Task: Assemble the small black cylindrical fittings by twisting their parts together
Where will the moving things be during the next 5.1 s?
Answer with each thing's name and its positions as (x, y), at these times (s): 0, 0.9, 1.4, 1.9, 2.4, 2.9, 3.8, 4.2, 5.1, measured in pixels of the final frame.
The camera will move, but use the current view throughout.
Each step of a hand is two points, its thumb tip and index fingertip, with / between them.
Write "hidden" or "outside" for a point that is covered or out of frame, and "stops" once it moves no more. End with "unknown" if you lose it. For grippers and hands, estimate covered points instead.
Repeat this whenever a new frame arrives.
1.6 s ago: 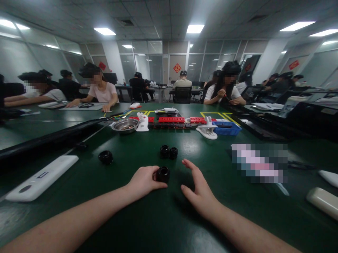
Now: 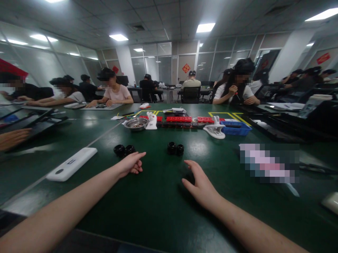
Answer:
small black cylindrical fitting: (172, 148) (172, 148) (178, 174) (183, 181) stops
left hand: (146, 153)/(139, 152) (172, 154)/(170, 146) (178, 187)/(177, 174) (182, 196)/(181, 181) stops
right hand: (185, 179)/(183, 161) (187, 178)/(184, 162) (185, 177)/(187, 157) (184, 190)/(179, 166) (183, 188)/(178, 165) (182, 189)/(179, 167) (185, 185)/(181, 165) stops

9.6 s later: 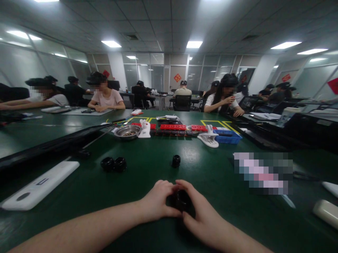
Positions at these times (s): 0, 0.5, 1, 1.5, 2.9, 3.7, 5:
right hand: (186, 211)/(176, 182) (187, 210)/(176, 185) (186, 209)/(177, 184) (186, 209)/(177, 181) (184, 210)/(177, 182) (181, 204)/(179, 182) (184, 205)/(181, 180)

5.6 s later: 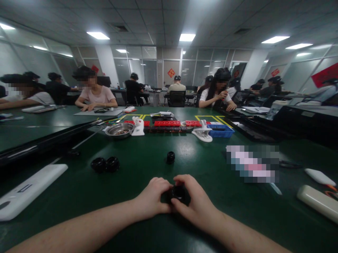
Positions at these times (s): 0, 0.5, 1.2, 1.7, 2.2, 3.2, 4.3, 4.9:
right hand: (179, 201)/(174, 182) (181, 204)/(173, 178) (179, 204)/(173, 175) (174, 206)/(173, 174) (172, 207)/(173, 175) (175, 201)/(174, 176) (179, 201)/(172, 179) (183, 202)/(174, 178)

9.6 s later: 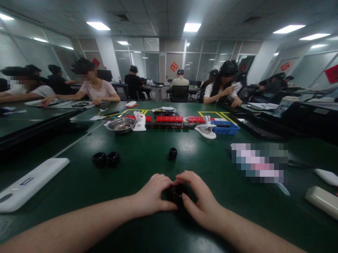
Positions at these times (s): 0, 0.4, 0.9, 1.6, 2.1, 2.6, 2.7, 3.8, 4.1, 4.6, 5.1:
right hand: (185, 194)/(177, 180) (184, 193)/(176, 176) (182, 199)/(175, 178) (178, 200)/(174, 176) (180, 199)/(175, 177) (181, 200)/(174, 178) (183, 201)/(173, 178) (179, 198)/(176, 178) (177, 200)/(176, 176) (176, 197)/(176, 173) (176, 186)/(180, 169)

